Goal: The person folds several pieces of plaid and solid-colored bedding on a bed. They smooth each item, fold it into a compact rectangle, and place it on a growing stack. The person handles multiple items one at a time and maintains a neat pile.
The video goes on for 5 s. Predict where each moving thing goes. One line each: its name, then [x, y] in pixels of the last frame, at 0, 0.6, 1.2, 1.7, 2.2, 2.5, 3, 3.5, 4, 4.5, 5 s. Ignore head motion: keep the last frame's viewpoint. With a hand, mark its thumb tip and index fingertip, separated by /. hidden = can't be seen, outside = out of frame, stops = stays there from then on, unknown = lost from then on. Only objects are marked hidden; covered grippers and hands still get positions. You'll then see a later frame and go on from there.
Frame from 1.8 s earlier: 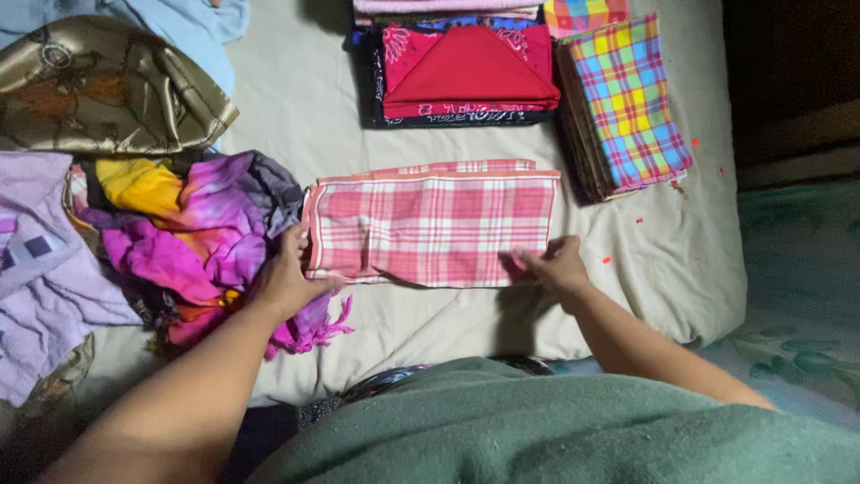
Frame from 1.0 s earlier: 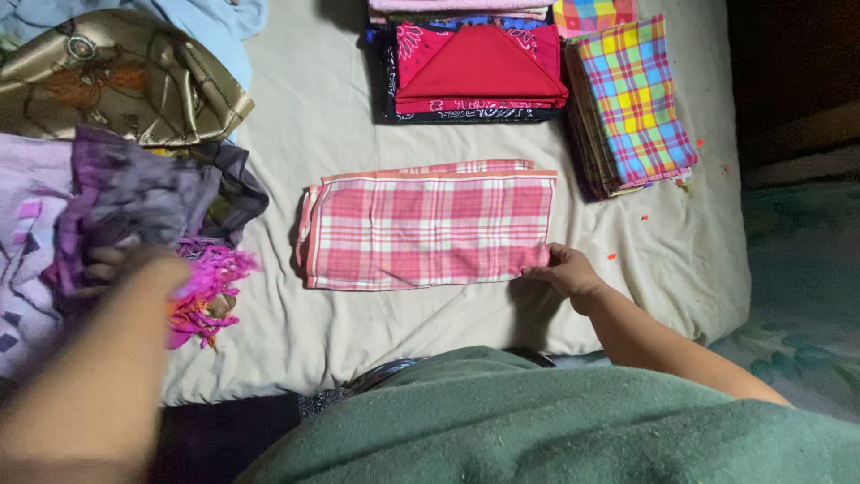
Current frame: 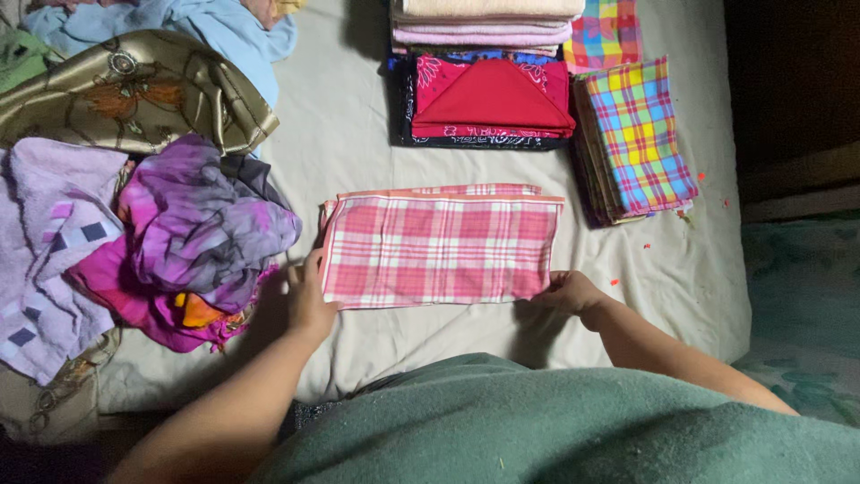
pink and white plaid cloth: [441, 249] [434, 164] [437, 157] [435, 201] [433, 208] [434, 217] [436, 217] [434, 217] [439, 218] [436, 230] [422, 241]
left hand: [341, 306]/[322, 252] [302, 127]/[270, 98] [312, 202]/[302, 175] [322, 249]/[310, 226] [322, 262]/[310, 241] [322, 274]/[314, 261] [344, 227]/[339, 224] [362, 208]/[341, 194] [354, 219]/[348, 216] [348, 240]/[351, 245] [330, 273]/[326, 235]
right hand: [534, 302]/[532, 293] [584, 143]/[585, 145] [564, 211]/[569, 207] [551, 243]/[553, 240] [550, 246]/[556, 251] [554, 259]/[555, 255] [541, 218]/[549, 211] [541, 174]/[543, 177] [545, 183]/[550, 182] [533, 203]/[531, 207] [513, 202]/[514, 201]

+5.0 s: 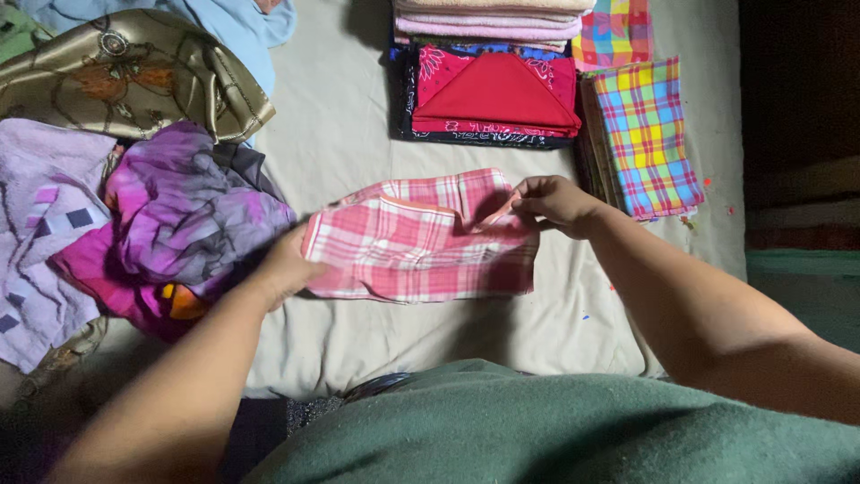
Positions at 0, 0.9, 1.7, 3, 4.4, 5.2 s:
pink and white plaid cloth: [423, 239] [420, 240] [421, 241] [458, 194] [448, 206] [443, 209]
left hand: [331, 268]/[328, 230] [359, 218]/[362, 205] [356, 232]/[357, 225] [342, 133]/[323, 118] [338, 205]/[328, 199] [322, 249]/[318, 262]
right hand: [516, 203]/[517, 202] [489, 194]/[486, 188] [518, 187]/[516, 189] [567, 154]/[579, 139] [550, 243]/[563, 242] [563, 250]/[563, 254]

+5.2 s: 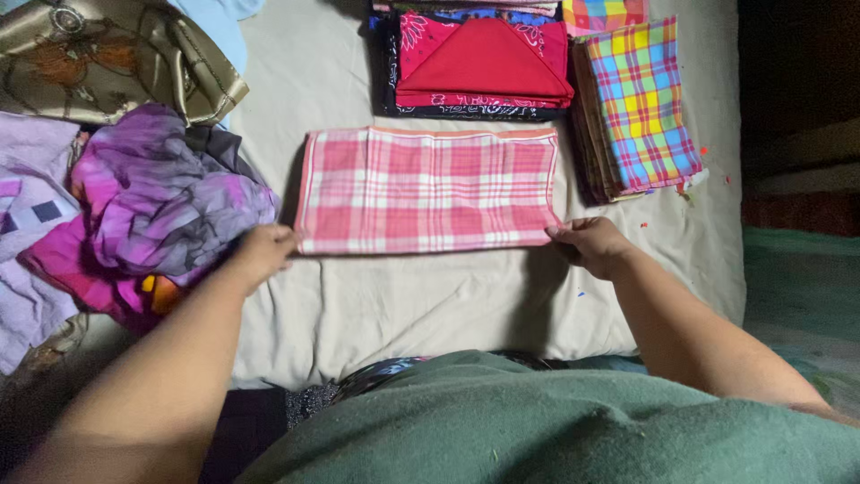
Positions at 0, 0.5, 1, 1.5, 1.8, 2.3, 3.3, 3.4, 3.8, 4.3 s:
pink and white plaid cloth: [430, 191] [435, 200] [427, 203] [429, 195] [426, 180] [425, 187] [420, 190] [420, 192] [433, 201] [376, 184]
left hand: [306, 237]/[303, 250] [317, 262]/[300, 264] [307, 268]/[294, 270] [412, 195]/[393, 155] [346, 166]/[313, 130] [389, 215]/[352, 186] [322, 169]/[282, 139] [325, 178]/[285, 150] [374, 240]/[379, 235] [295, 177]/[330, 189]
right hand: [555, 229]/[554, 234] [559, 239]/[564, 245] [554, 243]/[564, 243] [419, 198]/[423, 160] [494, 156]/[516, 125] [457, 211]/[462, 181] [521, 160]/[531, 135] [527, 186]/[545, 167] [528, 219]/[538, 212] [333, 218]/[326, 157]

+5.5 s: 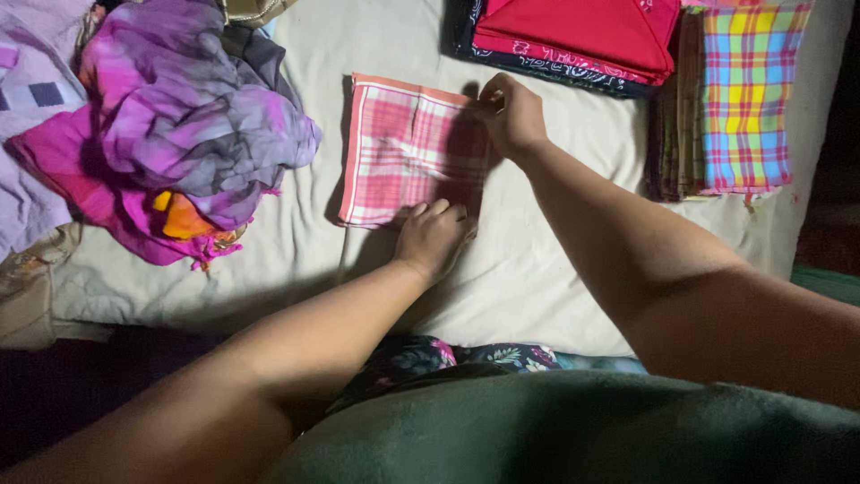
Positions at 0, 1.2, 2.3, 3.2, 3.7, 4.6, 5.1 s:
pink and white plaid cloth: [417, 153] [424, 155] [415, 161] [472, 103] [458, 165] [449, 164] [442, 163]
left hand: [466, 231]/[468, 231] [419, 190]/[381, 135] [394, 228]/[379, 237] [399, 118]/[396, 112] [395, 170]/[394, 164] [448, 217]/[431, 160] [393, 200]/[398, 150]
right hand: [473, 109]/[484, 101] [445, 162]/[464, 115] [450, 107]/[437, 73] [544, 122]/[541, 113] [527, 162]/[538, 131] [445, 201]/[448, 149] [492, 187]/[486, 144]

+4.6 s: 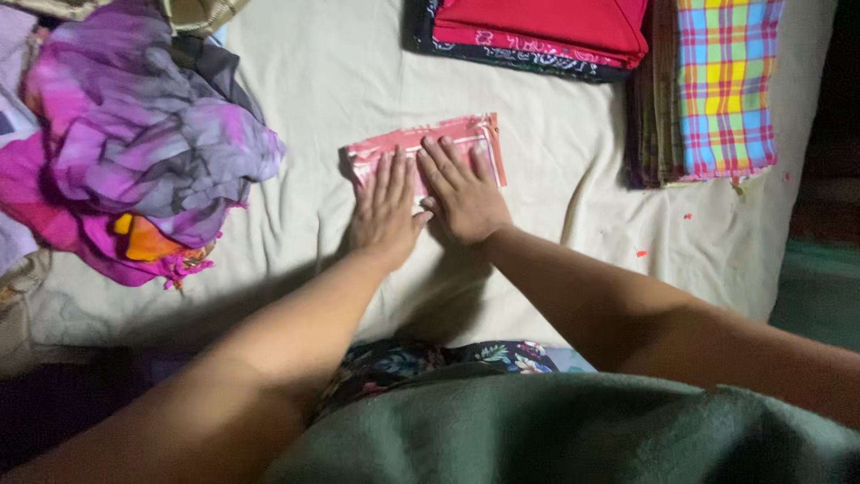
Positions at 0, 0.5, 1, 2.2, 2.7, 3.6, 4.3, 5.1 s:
pink and white plaid cloth: [425, 161] [418, 160] [424, 143] [439, 147] [762, 65] [793, 71] [774, 54] [744, 73]
left hand: [428, 214]/[406, 158] [371, 200]/[372, 149] [357, 124]/[332, 97] [389, 159]/[378, 136] outside [786, 20]/outside [737, 78]/outside [501, 197]/[515, 168]
right hand: [422, 200]/[422, 147] [470, 182]/[461, 138] [497, 118]/[514, 84] [499, 138]/[504, 137] [762, 145]/[777, 130] [792, 120]/[847, 108] [711, 97]/[789, 61] [590, 159]/[644, 89]

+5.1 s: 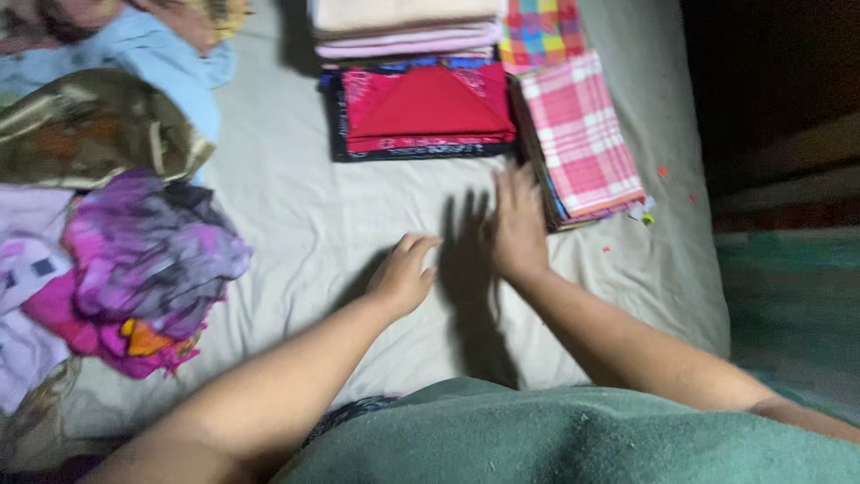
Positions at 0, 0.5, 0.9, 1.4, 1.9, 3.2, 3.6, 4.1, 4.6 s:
lavender towel with squares: [30, 276] [30, 276] [30, 276] [37, 261] [179, 261] [409, 207] [402, 216] [371, 117] [406, 253]
left hand: [431, 269]/[436, 243] [217, 297]/[168, 280] [106, 230]/[38, 216] [86, 208]/[49, 196] [330, 230]/[322, 239] [288, 153]/[293, 151] [301, 221]/[284, 210] outside [313, 327]/[308, 319]
right hand: [484, 224]/[500, 166] [404, 282]/[395, 271] [395, 287]/[388, 278] [384, 285]/[383, 276] [327, 211]/[301, 228] [478, 185]/[472, 190] [498, 221]/[484, 224] [578, 16]/[550, 22] [494, 313]/[494, 316]

